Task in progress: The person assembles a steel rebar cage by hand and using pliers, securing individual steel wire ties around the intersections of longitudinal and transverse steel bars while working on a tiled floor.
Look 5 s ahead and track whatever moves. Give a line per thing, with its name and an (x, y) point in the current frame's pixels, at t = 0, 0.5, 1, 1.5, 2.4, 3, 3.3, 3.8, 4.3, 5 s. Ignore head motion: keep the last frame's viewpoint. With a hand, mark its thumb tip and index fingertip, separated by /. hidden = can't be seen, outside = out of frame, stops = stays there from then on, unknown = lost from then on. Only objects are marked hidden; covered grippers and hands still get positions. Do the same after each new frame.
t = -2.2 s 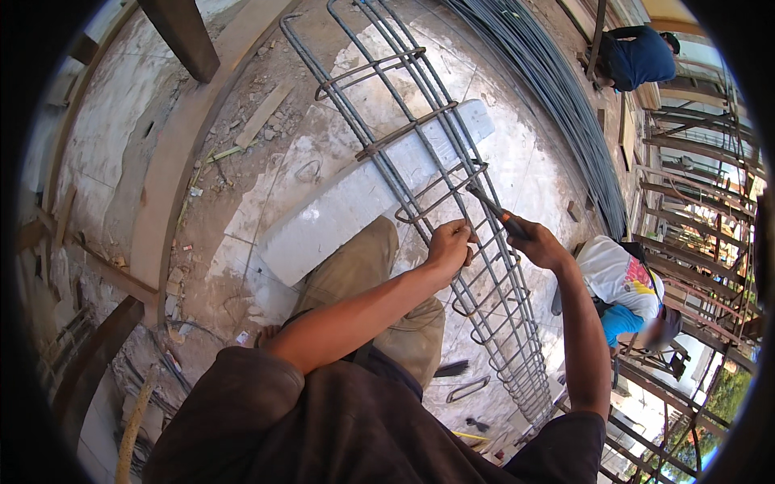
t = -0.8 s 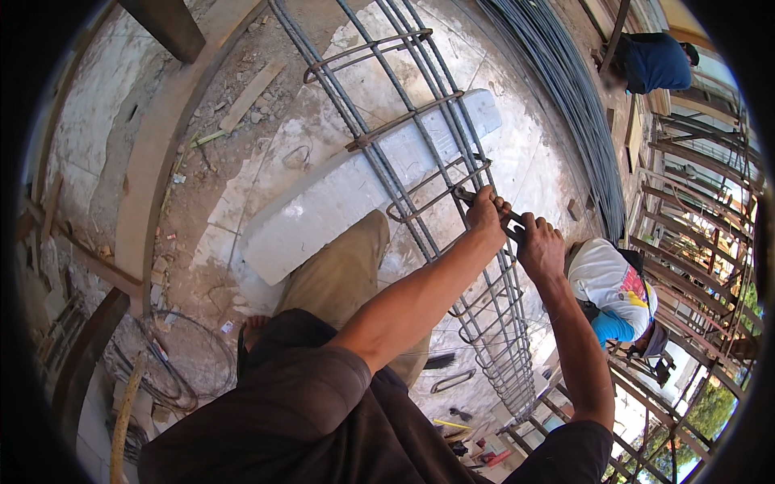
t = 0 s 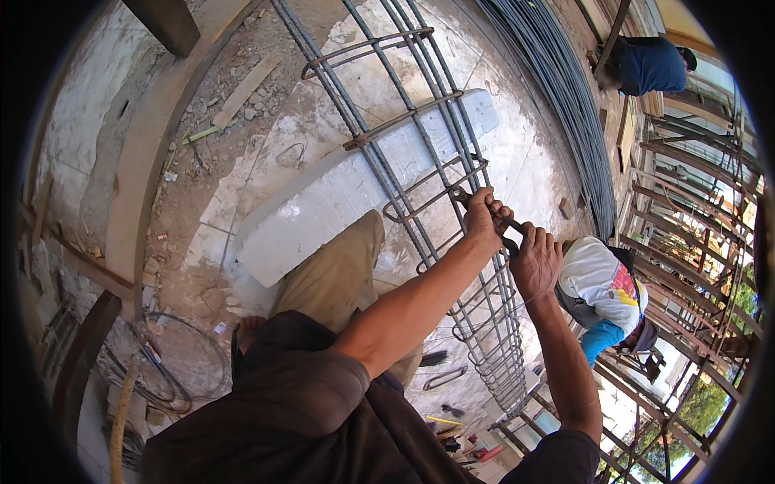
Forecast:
black pliers with orange-trimmed handles: (494, 218) (503, 236) (469, 355) (393, 368) (420, 335) stops
small bunch of thin tie wires: hidden hidden (481, 276) (446, 285) (416, 350) (435, 224) hidden hidden hidden hidden
thin steel tie wire: hidden hidden hidden hidden (429, 354) (447, 220) (433, 216) (432, 203) (436, 205) (456, 236)
left hand: (491, 184)/(486, 201) (506, 203)/(509, 221) (481, 276)/(489, 272) (432, 292)/(450, 278) (411, 359)/(416, 348) (435, 227)/(430, 228) (436, 220)/(436, 219) (441, 214)/(441, 213) (435, 213)/(439, 216) (446, 232)/(443, 229)
right hand: (519, 242)/(526, 231) (502, 273)/(511, 270) (455, 391)/(436, 367) (380, 372)/(387, 375) (440, 364)/(434, 357) (461, 220)/(454, 226) (453, 207)/(450, 203) (457, 201)/(455, 198) (455, 201)/(453, 199) (478, 238)/(473, 236)

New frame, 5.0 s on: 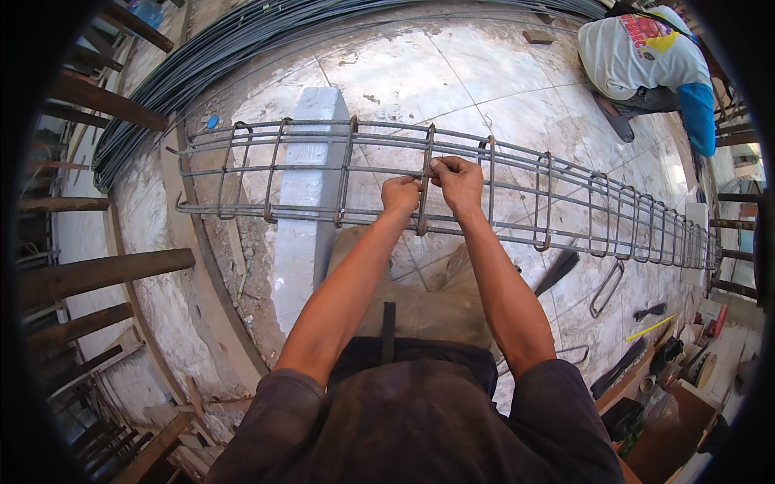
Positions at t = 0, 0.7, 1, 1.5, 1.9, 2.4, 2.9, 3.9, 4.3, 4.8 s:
left hand: (418, 183)/(419, 182) (434, 174)/(423, 192) (428, 171)/(416, 186) (433, 171)/(421, 186) (433, 170)/(421, 185) (436, 176)/(424, 189) (435, 175)/(422, 190) (427, 180)/(430, 188) (450, 189)/(445, 178) (448, 270)/(440, 238)
right hand: (433, 161)/(433, 163) (442, 190)/(442, 195) (439, 180)/(440, 181) (449, 187)/(448, 185) (443, 179)/(436, 178) (450, 162)/(446, 157) (440, 182)/(434, 175) (440, 178)/(442, 180) (437, 182)/(446, 182) (441, 179)/(435, 186)

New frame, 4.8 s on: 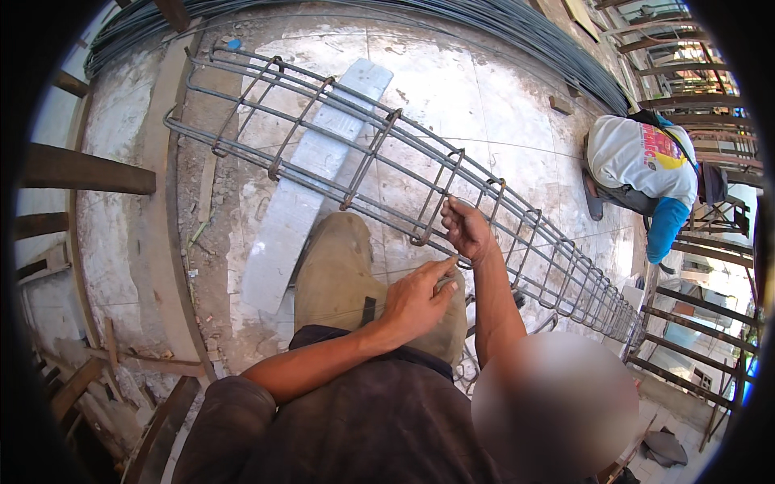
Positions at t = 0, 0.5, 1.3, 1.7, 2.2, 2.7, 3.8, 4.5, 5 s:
black pliers with orange-trimmed handles: (473, 305) (473, 305) (473, 305) (466, 310) (476, 332) (527, 328) (468, 201) (473, 203) (475, 211)
small bunch of thin tie wires: (457, 261) (468, 299) (444, 295) (448, 297) (445, 306) (455, 313) (491, 310) hidden hidden
left hand: (456, 289)/(453, 257) (464, 320)/(465, 295) (443, 312)/(443, 300) (444, 313)/(442, 314) (445, 317)/(441, 313) (452, 321)/(451, 316) (491, 316)/(490, 308) (479, 184)/(488, 200) (478, 188)/(491, 201)
right hand: (453, 200)/(444, 204) (455, 206)/(467, 198) (514, 278)/(514, 281) (447, 305)/(457, 314) (478, 322)/(471, 323) (517, 328)/(513, 316) (501, 212)/(491, 200) (517, 234)/(509, 195) (502, 245)/(511, 249)

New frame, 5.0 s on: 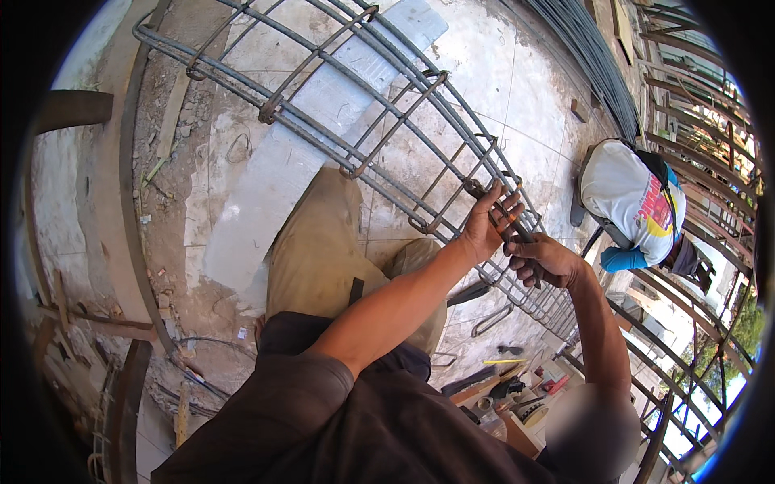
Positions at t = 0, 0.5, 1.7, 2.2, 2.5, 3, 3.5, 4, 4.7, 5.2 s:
black pliers with orange-trimmed handles: (503, 221) (512, 185) (514, 190) (506, 209) (506, 213) (531, 295) (490, 380) (463, 335) (456, 314) hidden
small bunch of thin tie wires: hidden hidden hidden hidden hidden hidden hidden (499, 249) (258, 315) (288, 310)
left hand: (496, 182)/(503, 197) (505, 158)/(502, 174) (503, 161)/(497, 178) (503, 167)/(510, 188) (499, 172)/(502, 197) (528, 273)/(528, 243) (493, 320)/(491, 314) (499, 259)/(489, 241) (256, 326)/(245, 305) (288, 314)/(282, 302)
right hand: (507, 251)/(514, 256) (554, 193)/(555, 181) (551, 199)/(556, 188) (528, 241)/(540, 235) (525, 241)/(535, 239) (514, 306)/(500, 313) (480, 374)/(449, 356) (443, 343)/(457, 329) (457, 292)/(465, 287) (477, 216)/(481, 213)

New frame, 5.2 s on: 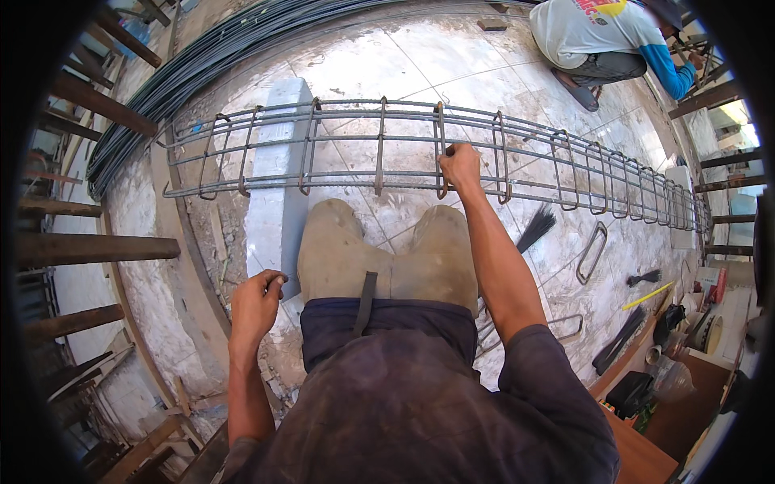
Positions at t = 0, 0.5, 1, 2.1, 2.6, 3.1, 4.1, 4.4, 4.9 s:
small bunch of thin tie wires: (285, 280) (284, 262) (300, 257) (381, 235) (394, 279) (389, 244) (393, 224) (402, 210) (419, 205)
left hand: (280, 279)/(282, 277) (280, 263)/(282, 264) (293, 260)/(296, 256) (374, 241)/(376, 236) (390, 282)/(392, 275) (383, 249)/(383, 248) (388, 221)/(393, 225) (398, 209)/(405, 213) (420, 205)/(426, 204)
right hand: (440, 156)/(447, 153) (441, 153)/(449, 151) (441, 153)/(448, 151) (390, 242)/(386, 225) (422, 290)/(418, 290) (444, 184)/(449, 180) (443, 164)/(449, 156) (444, 165)/(451, 158) (446, 167)/(454, 161)

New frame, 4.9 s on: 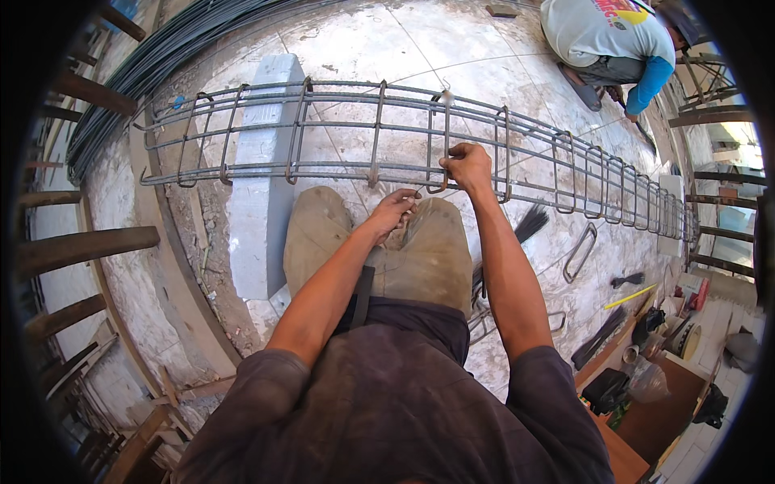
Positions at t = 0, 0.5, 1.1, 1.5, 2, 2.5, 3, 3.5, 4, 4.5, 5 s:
left hand: (413, 198)/(419, 197) (412, 192)/(415, 191) (448, 196)/(448, 191) (444, 195)/(444, 194) (445, 195)/(446, 195) (440, 192)/(441, 194) (439, 194)/(439, 195) (439, 194)/(440, 197) (438, 184)/(433, 200) stops
right hand: (443, 161)/(452, 154) (440, 161)/(447, 157) (442, 162)/(450, 159) (445, 171)/(443, 161) (454, 190)/(457, 190) (449, 201)/(450, 205) (446, 204)/(447, 206) (449, 201)/(449, 203) (438, 189)/(438, 190) (437, 186)/(433, 181) (442, 190)/(440, 183)

